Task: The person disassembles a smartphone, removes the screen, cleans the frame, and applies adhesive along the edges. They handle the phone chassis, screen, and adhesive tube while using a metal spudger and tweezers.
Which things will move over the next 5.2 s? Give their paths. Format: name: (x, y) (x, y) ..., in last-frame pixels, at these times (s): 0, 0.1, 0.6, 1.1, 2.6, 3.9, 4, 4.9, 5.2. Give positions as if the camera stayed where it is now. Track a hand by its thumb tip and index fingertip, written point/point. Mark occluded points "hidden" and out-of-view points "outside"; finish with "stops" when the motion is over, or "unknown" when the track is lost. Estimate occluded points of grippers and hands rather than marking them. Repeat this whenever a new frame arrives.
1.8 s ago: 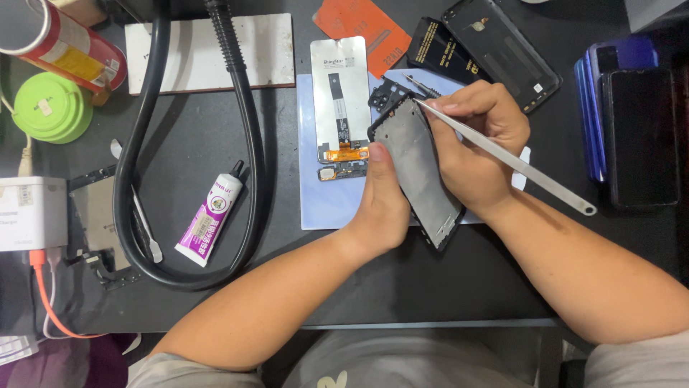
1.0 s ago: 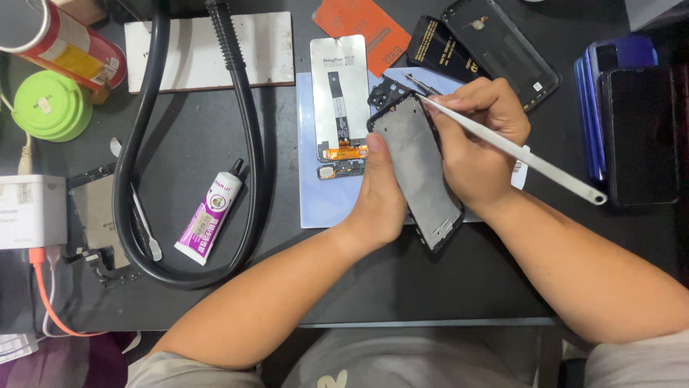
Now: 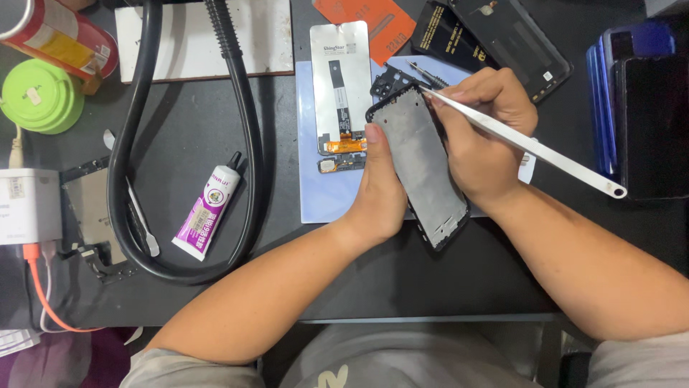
black phone chassis with silver plate: (420, 166) (422, 168) (412, 165) (405, 164) (405, 160) (393, 135) (394, 138) (389, 146) (422, 142)
long metal tweezers: (522, 141) (520, 143) (515, 133) (546, 154) (502, 151) (605, 136) (608, 110) (487, 120) (514, 142)
left hand: (368, 127)/(436, 119) (377, 131)/(439, 123) (358, 111)/(434, 111) (344, 100)/(449, 108) (352, 102)/(438, 104) (335, 80)/(417, 71) (341, 82)/(420, 74) (323, 101)/(409, 88) (367, 117)/(379, 65)
right hand: (437, 98)/(456, 107) (436, 97)/(455, 106) (434, 91)/(456, 92) (506, 80)/(498, 61) (471, 69)/(512, 64) (594, 81)/(542, 21) (636, 90)/(555, 31) (481, 120)/(474, 83) (454, 200)/(461, 127)

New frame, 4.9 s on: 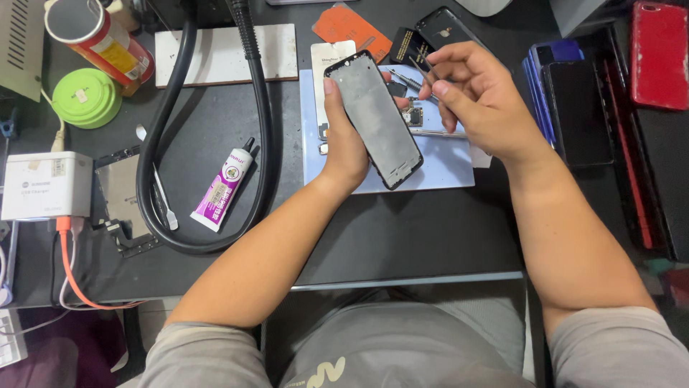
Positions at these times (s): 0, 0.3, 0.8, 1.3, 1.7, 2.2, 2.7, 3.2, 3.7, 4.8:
black phone chassis with silver plate: (375, 120) (398, 102) (420, 145) (414, 170) (415, 176) (414, 174) stops
long metal tweezers: (444, 88) (459, 87) (454, 185) (433, 207) (434, 175) (435, 137) (430, 141) (441, 146) (443, 145) (447, 146)
left hand: (324, 79)/(387, 77) (357, 83)/(365, 57) (381, 184)/(385, 123) (378, 190)/(390, 164) (376, 194)/(389, 170) (376, 190)/(389, 160) stops
right hand: (439, 89)/(432, 63) (423, 138)/(424, 82) (434, 176)/(426, 162) (415, 202)/(409, 187) (418, 143)/(413, 129) (406, 142)/(397, 132) (403, 156)/(397, 148) (412, 159)/(404, 150) (417, 158)/(407, 150) (426, 160)/(405, 151)

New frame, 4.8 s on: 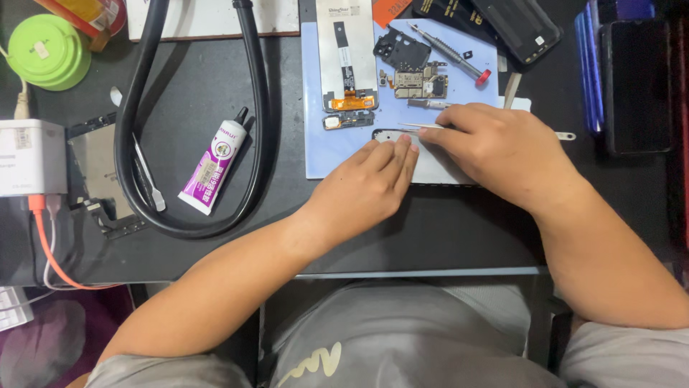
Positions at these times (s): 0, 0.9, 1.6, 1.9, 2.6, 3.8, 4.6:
black phone chassis with silver plate: (431, 161) (429, 161) (429, 162) (428, 162) (429, 162) (435, 163) (433, 179)
long metal tweezers: (481, 130) (473, 129) (470, 126) (470, 126) (471, 123) (492, 107) (503, 97)
right hand: (451, 145)/(428, 133) (435, 142)/(422, 133) (431, 138)/(418, 133) (426, 140)/(414, 134) (431, 139)/(409, 129) (435, 119)/(432, 111) (439, 115)/(439, 110)

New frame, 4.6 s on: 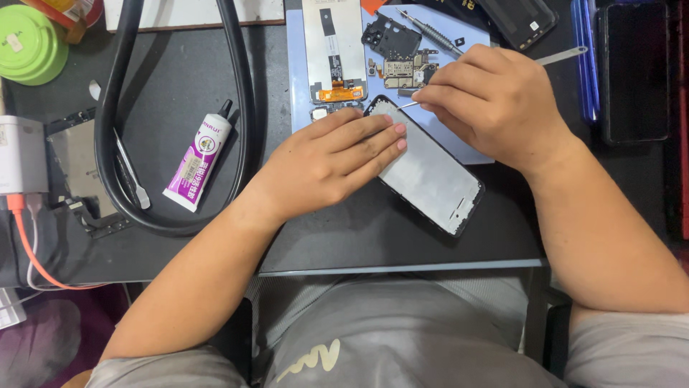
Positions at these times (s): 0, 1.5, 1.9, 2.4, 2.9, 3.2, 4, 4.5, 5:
long metal tweezers: (491, 79) (484, 96) (482, 104) hidden hidden hidden hidden hidden hidden
right hand: (426, 100)/(424, 94) (427, 106)/(425, 98) (426, 116)/(424, 103) (469, 94)/(466, 88) (471, 96)/(468, 94) (475, 100)/(474, 88) (494, 77)/(488, 75) (474, 83)/(478, 82) (474, 84)/(473, 82)

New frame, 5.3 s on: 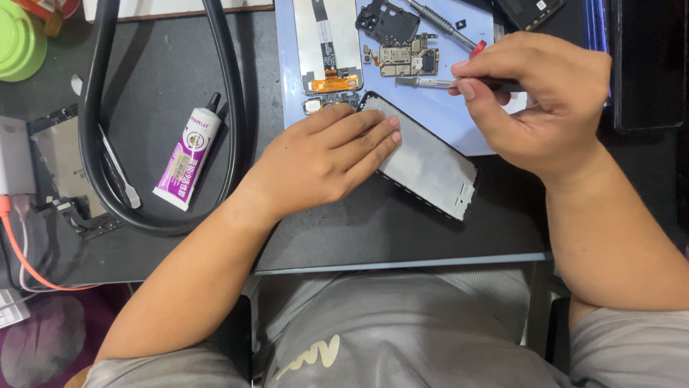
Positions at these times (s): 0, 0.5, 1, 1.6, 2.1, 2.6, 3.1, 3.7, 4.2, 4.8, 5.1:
black phone chassis with silver plate: (415, 156) (409, 129) (408, 134) (382, 143) stops
long metal tweezers: (504, 85) (493, 73) (514, 75) (488, 113) (418, 136) (414, 122) (429, 133) (428, 137) (419, 130) (438, 153) (438, 151)
left hand: (367, 150)/(393, 130) (352, 152)/(377, 120) (372, 175)/(383, 131) (379, 139)/(375, 118) (384, 141)/(386, 130) (384, 128)/(386, 116) (378, 120)/(388, 114) (376, 120)/(384, 115) (376, 119)/(383, 114) (378, 119)/(387, 112) (385, 127)/(390, 112)
right hand: (462, 73)/(467, 65) (465, 63)/(465, 58) (453, 75)/(450, 69) (420, 121)/(416, 106) (413, 143)/(411, 124) (406, 133)/(406, 125) (399, 123)/(403, 116) (396, 124)/(403, 115) (391, 125)/(402, 115) (406, 120)/(403, 117) (407, 119)/(399, 118)

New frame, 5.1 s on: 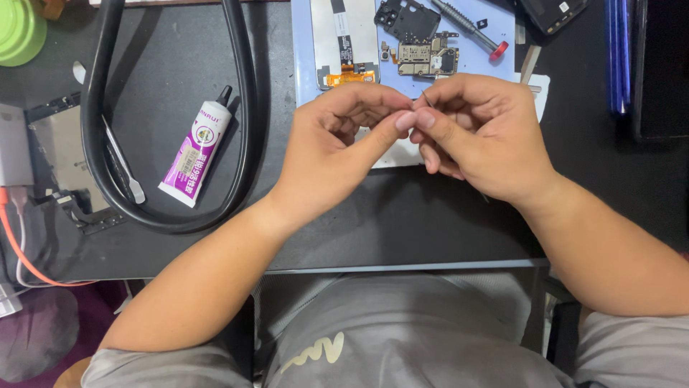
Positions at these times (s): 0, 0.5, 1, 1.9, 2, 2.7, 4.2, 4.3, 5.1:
long metal tweezers: (454, 149) (459, 161) (467, 158) (456, 162) (455, 162) (468, 133) (523, 101) (524, 99) (519, 106)
left hand: (402, 122)/(407, 106) (398, 114)/(408, 116) (411, 126)/(413, 114) (402, 115)/(403, 107) (404, 116)/(403, 108) (331, 52)/(318, 72) (364, 77)/(352, 74) stops
right hand: (424, 114)/(415, 112) (434, 108)/(421, 121) (437, 102)/(424, 124) (426, 105)/(411, 119) (425, 107)/(411, 119) (456, 87)/(439, 92) (540, 44)/(509, 64) (547, 38)/(515, 66) (542, 54)/(511, 74)

